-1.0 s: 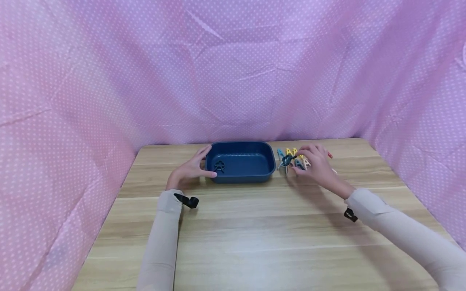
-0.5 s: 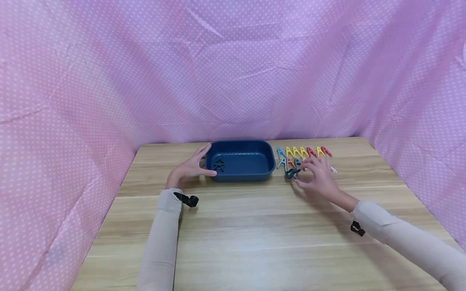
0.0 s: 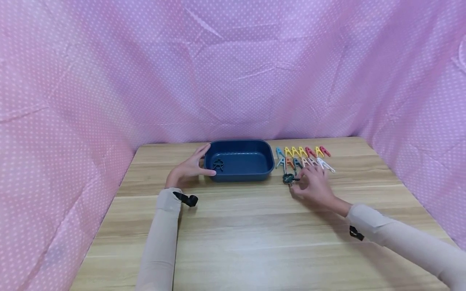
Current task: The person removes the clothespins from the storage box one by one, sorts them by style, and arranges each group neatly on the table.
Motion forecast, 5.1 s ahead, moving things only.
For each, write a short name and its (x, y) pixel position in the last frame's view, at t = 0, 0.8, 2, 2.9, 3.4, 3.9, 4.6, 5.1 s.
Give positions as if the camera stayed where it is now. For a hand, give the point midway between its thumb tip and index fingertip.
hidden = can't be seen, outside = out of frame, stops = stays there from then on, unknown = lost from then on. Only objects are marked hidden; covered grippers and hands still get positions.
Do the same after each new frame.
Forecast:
right hand: (295, 185) (292, 190) (249, 157) (222, 166) (219, 170) (223, 168) (225, 166) (231, 163)

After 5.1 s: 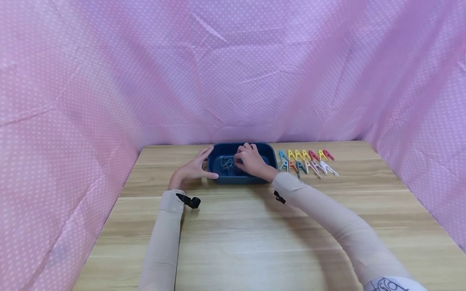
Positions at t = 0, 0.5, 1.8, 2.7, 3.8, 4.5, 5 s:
dark green wavy clothespin: (227, 164) (240, 160) (299, 168) (308, 182) stops
right hand: (234, 165) (248, 162) (309, 172) (319, 186) (315, 191) (315, 189) (308, 177)

